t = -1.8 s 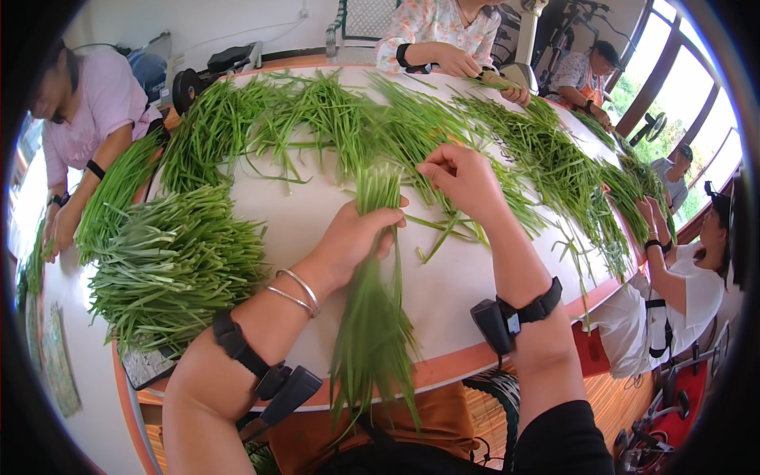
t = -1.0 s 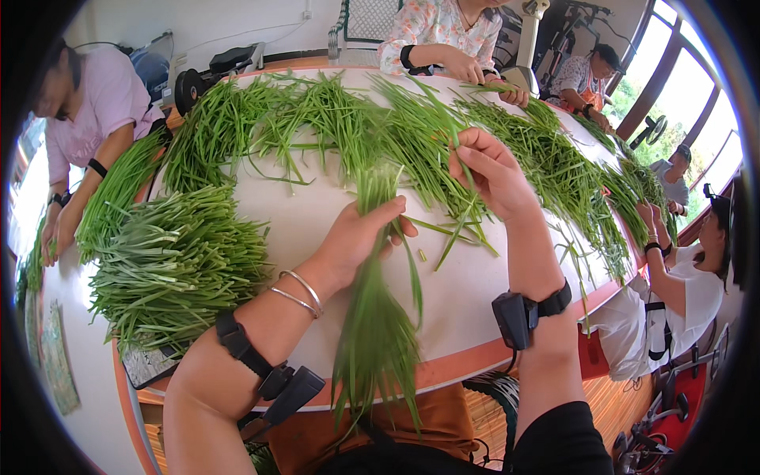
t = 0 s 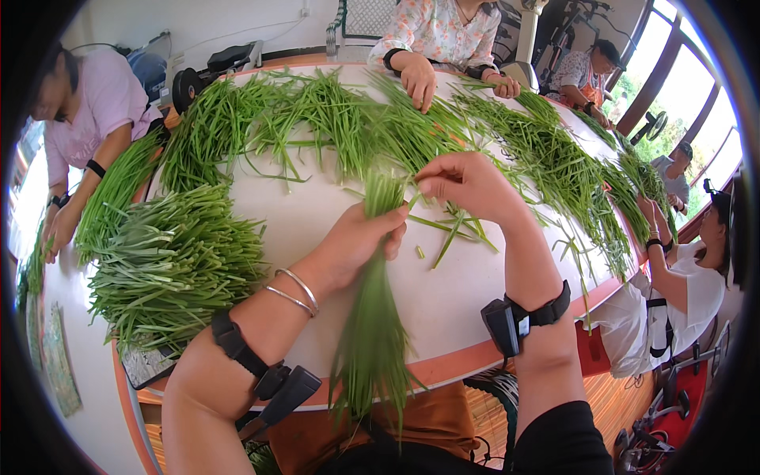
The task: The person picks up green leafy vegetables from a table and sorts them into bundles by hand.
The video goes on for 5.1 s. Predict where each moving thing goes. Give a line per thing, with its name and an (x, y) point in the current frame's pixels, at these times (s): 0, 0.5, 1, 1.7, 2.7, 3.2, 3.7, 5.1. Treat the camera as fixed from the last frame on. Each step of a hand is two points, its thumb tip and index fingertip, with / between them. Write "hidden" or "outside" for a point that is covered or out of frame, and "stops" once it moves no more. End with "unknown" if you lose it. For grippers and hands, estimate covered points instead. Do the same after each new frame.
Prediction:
single chive stalk: hidden hidden hidden hidden hidden (427, 146) (427, 120) (400, 254)
right hand: (427, 190)/(424, 188) (426, 196)/(439, 193) (434, 202)/(439, 196) (460, 158)/(458, 151) (428, 202)/(433, 196) (447, 183)/(448, 180) (475, 143)/(467, 136) (416, 209)/(421, 212)

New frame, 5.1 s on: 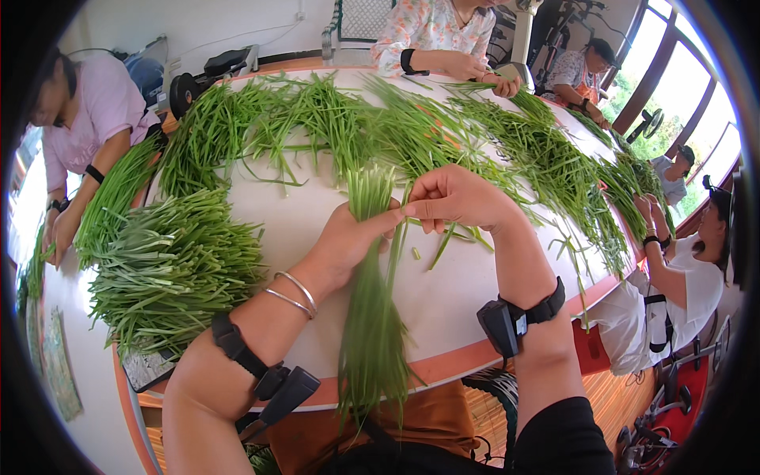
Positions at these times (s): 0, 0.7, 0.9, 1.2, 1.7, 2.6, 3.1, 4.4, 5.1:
single chive stalk: (394, 255) (393, 275) hidden hidden hidden hidden hidden hidden hidden
single chive stalk: hidden hidden (417, 156) (418, 134) (326, 197) (324, 226) (368, 276) hidden hidden
left hand: (403, 213)/(397, 213) (390, 209)/(397, 209) (384, 198)/(394, 199) (388, 201)/(393, 206) (384, 193)/(389, 190) (395, 204)/(392, 188) (409, 211)/(408, 221) (408, 223)/(399, 219) (378, 198)/(384, 190)
right hand: (410, 211)/(415, 214) (453, 170)/(459, 170) (443, 203)/(450, 199) (445, 171)/(449, 167) (409, 198)/(409, 195) (416, 183)/(413, 187) (423, 208)/(417, 202) (434, 189)/(436, 194) (446, 160)/(449, 160)

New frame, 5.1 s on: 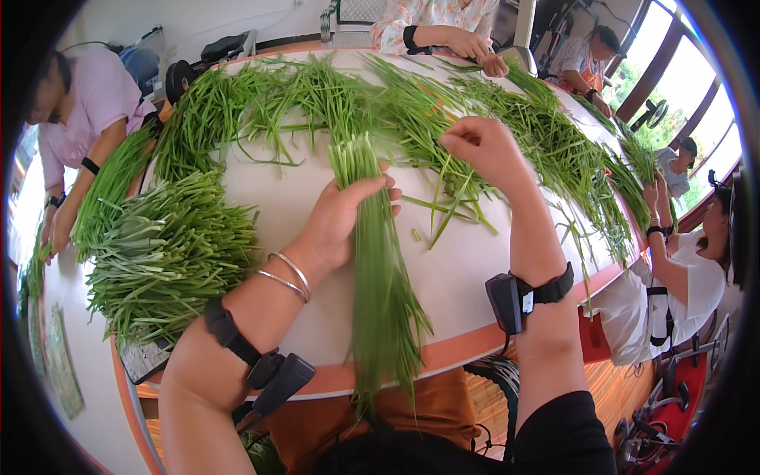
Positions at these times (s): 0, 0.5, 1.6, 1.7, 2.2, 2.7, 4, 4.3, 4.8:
bundle of green chives: (376, 259) (380, 232) (372, 286) (371, 286) (366, 279) (370, 253) hidden (366, 247) (362, 245)
left hand: (378, 176)/(385, 168) (339, 153)/(340, 146) (432, 230)/(423, 234) (430, 229)/(422, 234) (426, 219)/(404, 229) (384, 165)/(373, 186) unknown
right hand: (449, 138)/(453, 138) (389, 245)/(382, 200) (429, 150)/(437, 146) (412, 150)/(421, 144) (337, 149)/(368, 141) (433, 142)/(444, 144) (465, 144)/(473, 140) (413, 189)/(421, 185) (439, 149)/(446, 162)

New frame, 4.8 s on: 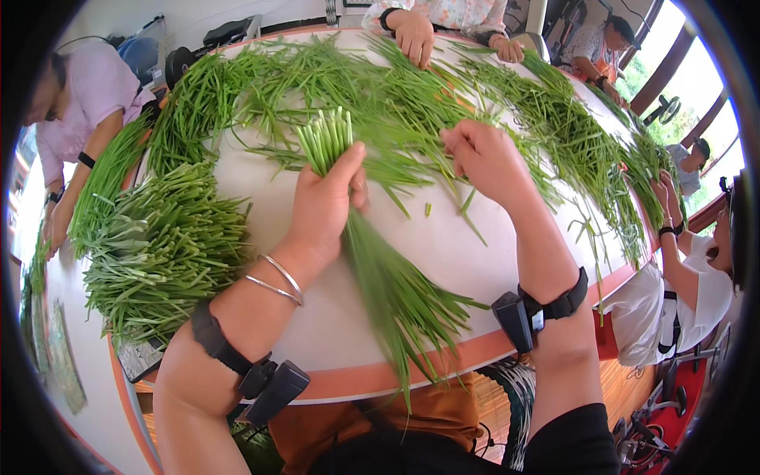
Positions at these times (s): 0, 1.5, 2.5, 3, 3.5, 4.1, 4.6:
bundle of green chives: (362, 243) (368, 247) (362, 245) (361, 241) (355, 248) (362, 281) (355, 251)
single chive stalk: (410, 113) (347, 132) (298, 68) hidden hidden hidden hidden
single chive stalk: hidden hidden hidden (431, 112) (500, 120) (414, 265) (404, 244)
left hand: (363, 150)/(359, 164) (388, 164)/(384, 149) (377, 157)/(376, 148) (361, 143)/(356, 133) (347, 135)/(356, 143) (431, 197)/(417, 212) (373, 140)/(371, 151)
right hand: (449, 138)/(456, 153) (399, 184)/(406, 185) (418, 160)/(427, 177) (488, 97)/(480, 107) (567, 98)/(562, 99) (432, 182)/(423, 190) (402, 209)/(399, 206)

